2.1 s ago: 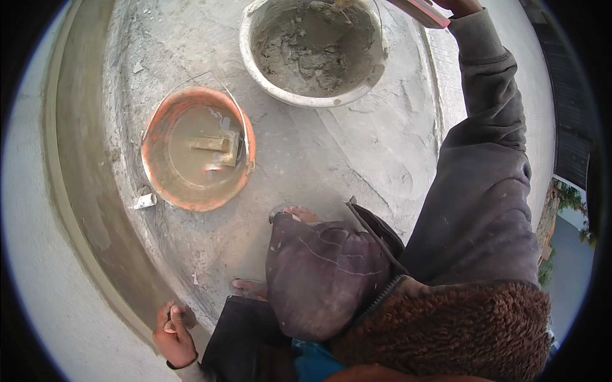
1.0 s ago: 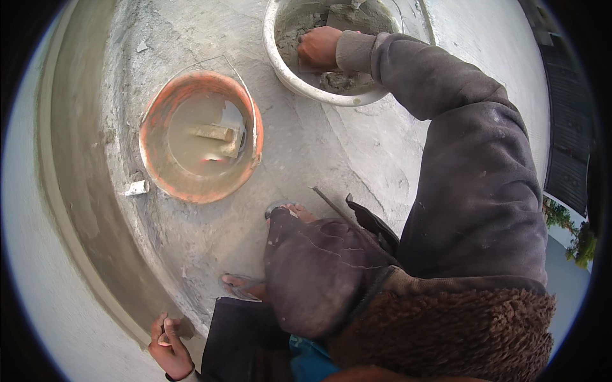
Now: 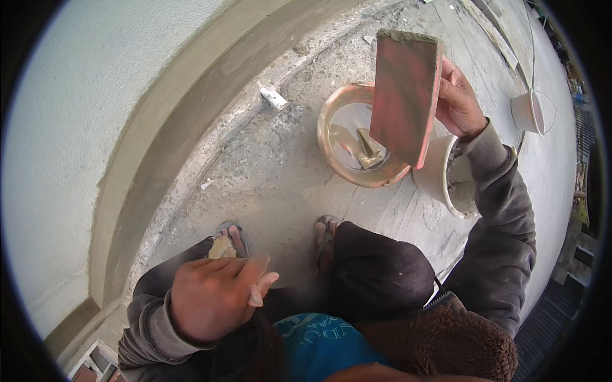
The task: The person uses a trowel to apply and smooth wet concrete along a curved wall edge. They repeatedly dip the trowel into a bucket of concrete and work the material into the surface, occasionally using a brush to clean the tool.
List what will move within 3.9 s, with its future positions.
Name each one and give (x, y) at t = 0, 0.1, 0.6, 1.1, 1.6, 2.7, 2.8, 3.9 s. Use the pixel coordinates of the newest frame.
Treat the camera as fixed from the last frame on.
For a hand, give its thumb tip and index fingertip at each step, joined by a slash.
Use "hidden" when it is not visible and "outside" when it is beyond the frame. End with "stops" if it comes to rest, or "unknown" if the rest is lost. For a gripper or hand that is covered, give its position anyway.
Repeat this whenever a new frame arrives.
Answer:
red rectangular plastering trowel: (405, 95) (299, 88) (238, 71) (245, 51) (249, 69) (258, 54) (259, 55) (224, 142)
wooden-handled paintbrush: (232, 260) (212, 269) (179, 265) (175, 257) (176, 254) (175, 250) (175, 250) (177, 130)
left hand: (269, 280)/(258, 261) (255, 296)/(245, 277) (217, 293)/(215, 268) (212, 287)/(210, 259) (213, 285)/(211, 258) (210, 277)/(209, 249) (210, 276)/(209, 249) (183, 209)/(178, 176)
right hand: (429, 77)/(403, 46) (307, 69)/(297, 38) (244, 78)/(250, 54) (250, 58)/(257, 35) (252, 72)/(254, 51) (269, 51)/(267, 37) (269, 53)/(270, 39) (241, 110)/(242, 91)

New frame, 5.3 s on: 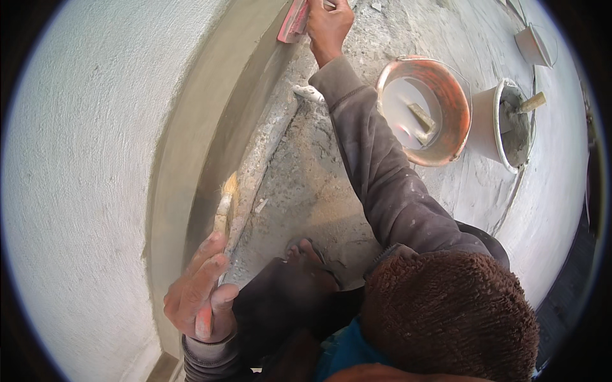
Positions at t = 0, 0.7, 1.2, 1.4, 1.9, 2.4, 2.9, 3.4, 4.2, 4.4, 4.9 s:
red rectangular plastering trowel: (295, 17) (309, 61) (244, 111) (266, 50) (229, 162) (333, 11) (287, 43) (291, 29) (296, 10) (263, 81) outside
wooden-handled paintbrush: (221, 229) (278, 192) (262, 193) (271, 203) (239, 185) (299, 235) (281, 256) (274, 269) (277, 258) (281, 256) (276, 254)
left hand: (241, 297)/(220, 253) (309, 276)/(297, 243) (296, 271)/(275, 239) (298, 278)/(277, 244) (273, 280)/(249, 238) (330, 296)/(329, 277) (321, 325)/(322, 300) (306, 314)/(307, 304) (315, 296)/(313, 276) (319, 291)/(318, 272) (301, 279)/(302, 262)
right hand: outside (327, 46)/(330, 33) (258, 90)/(263, 77) (280, 37)/(288, 24) (242, 154)/(241, 139) outside (270, 26)/(271, 17) outside outside (274, 70)/(281, 56) outside

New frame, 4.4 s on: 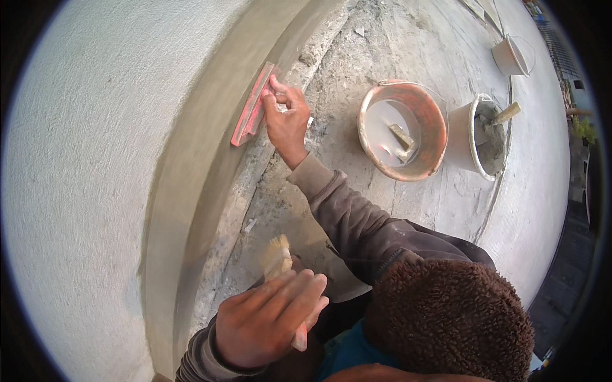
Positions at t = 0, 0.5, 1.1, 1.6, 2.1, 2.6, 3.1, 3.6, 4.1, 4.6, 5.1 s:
red rectangular plastering trowel: (253, 105) (307, 9) (323, 55) (257, 84) outside (320, 6) (284, 25) (357, 63) (428, 124) (417, 151) (422, 154)
wooden-handled paintbrush: (281, 269) (277, 267) (326, 191) (303, 203) (285, 205) (280, 200) (282, 205) (280, 201) (384, 128) (406, 136) (412, 132)
left hand: (318, 299)/(316, 281) (300, 289)/(301, 273) (340, 259)/(352, 228) (322, 260)/(325, 237) (303, 251)/(301, 229) (301, 246)/(300, 224) (302, 246)/(301, 221) (294, 244)/(290, 219) (393, 130)/(387, 123) (417, 136)/(416, 126) (416, 125)/(419, 115)
right hand: (264, 95)/(271, 81) (321, 1)/outside (339, 40)/(334, 32) (275, 68)/(280, 58) outside outside (284, 16)/(282, 12) (355, 41)/(346, 38) (437, 115)/(423, 111) (425, 131)/(411, 129) (425, 136)/(415, 135)

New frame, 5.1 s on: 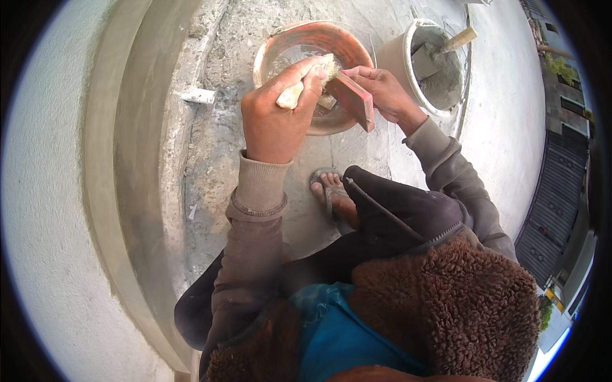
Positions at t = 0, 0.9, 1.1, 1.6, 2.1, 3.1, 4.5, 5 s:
red rectangular plastering trowel: (351, 98) (354, 68) (355, 72) (361, 76) (361, 70) (377, 66) (373, 43) (389, 31)
wooden-handled paintbrush: (308, 82) (302, 64) (311, 60) (299, 55) (293, 50) (294, 50) (316, 68) (315, 82)
left hand: (310, 74)/(314, 59) (306, 46)/(304, 39) (309, 42)/(304, 34) (302, 36)/(304, 21) (305, 46)/(301, 41) (310, 30)/(312, 18) (324, 60)/(323, 46) (326, 83)/(321, 60)
right hand: (349, 78)/(340, 79) (364, 67)/(356, 49) (365, 70)/(358, 51) (366, 74)/(357, 51) (370, 71)/(359, 49) (380, 73)/(373, 49) (377, 55)/(388, 36) (389, 40)/(407, 26)

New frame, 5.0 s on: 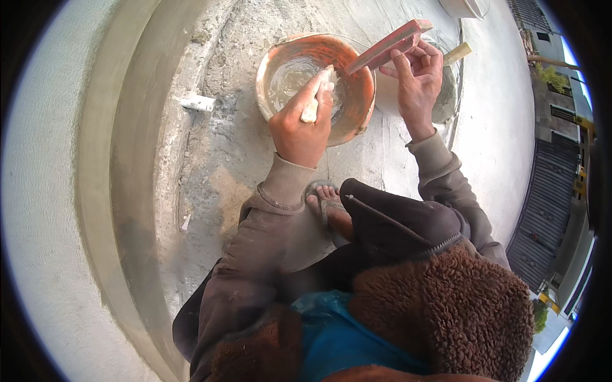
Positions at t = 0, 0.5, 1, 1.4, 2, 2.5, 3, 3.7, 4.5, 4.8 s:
red rectangular plastering trowel: (389, 47) (378, 59) outside outside (146, 87) (162, 151) (192, 44) outside outside (135, 106)
wooden-handled paintbrush: (319, 95) (321, 54) (221, 185) (196, 243) (168, 278) (174, 267) (173, 279) (171, 257) (168, 254) (170, 246)
left hand: (330, 95)/(326, 73) (257, 56)/(263, 49) (223, 180)/(222, 152) (194, 227)/(194, 197) (175, 255)/(171, 236) (183, 247)/(180, 227) (175, 251)/(177, 238) (180, 239)/(179, 224) (176, 238)/(177, 222) (181, 230)/(180, 212)
right hand: (389, 55)/(407, 42) (393, 55)/(384, 31) outside outside (157, 66)/(164, 50) (166, 121)/(165, 104) (193, 34)/(187, 25) outside outside (150, 81)/(149, 64)

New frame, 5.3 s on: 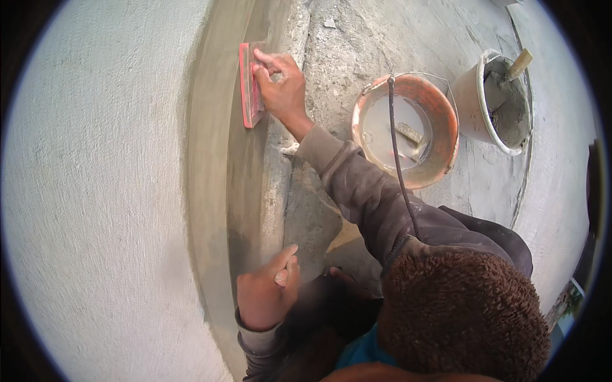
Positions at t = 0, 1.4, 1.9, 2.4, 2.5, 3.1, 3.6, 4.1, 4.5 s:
red rectangular plastering trowel: (251, 85) (319, 198) (266, 53) (302, 0) (284, 19) outside (299, 41) (279, 31) (276, 151)
wooden-handled paintbrush: (284, 274) (257, 258) (304, 313) (291, 330) (288, 329) (290, 318) (291, 316) (286, 315) (287, 321)
left hand: (295, 261)/(294, 249) (280, 278)/(264, 272) (322, 327)/(326, 314) (311, 349)/(318, 328) (309, 347)/(318, 324) (309, 331)/(312, 315) (324, 329)/(323, 312) (319, 326)/(316, 305) (318, 332)/(318, 311)
right hand: (258, 67)/(257, 52) (313, 178)/(302, 165) (233, 39)/(238, 33) outside (243, 11)/(248, 9) outside (297, 33)/(298, 16) (278, 24)/(283, 7) (277, 142)/(284, 120)

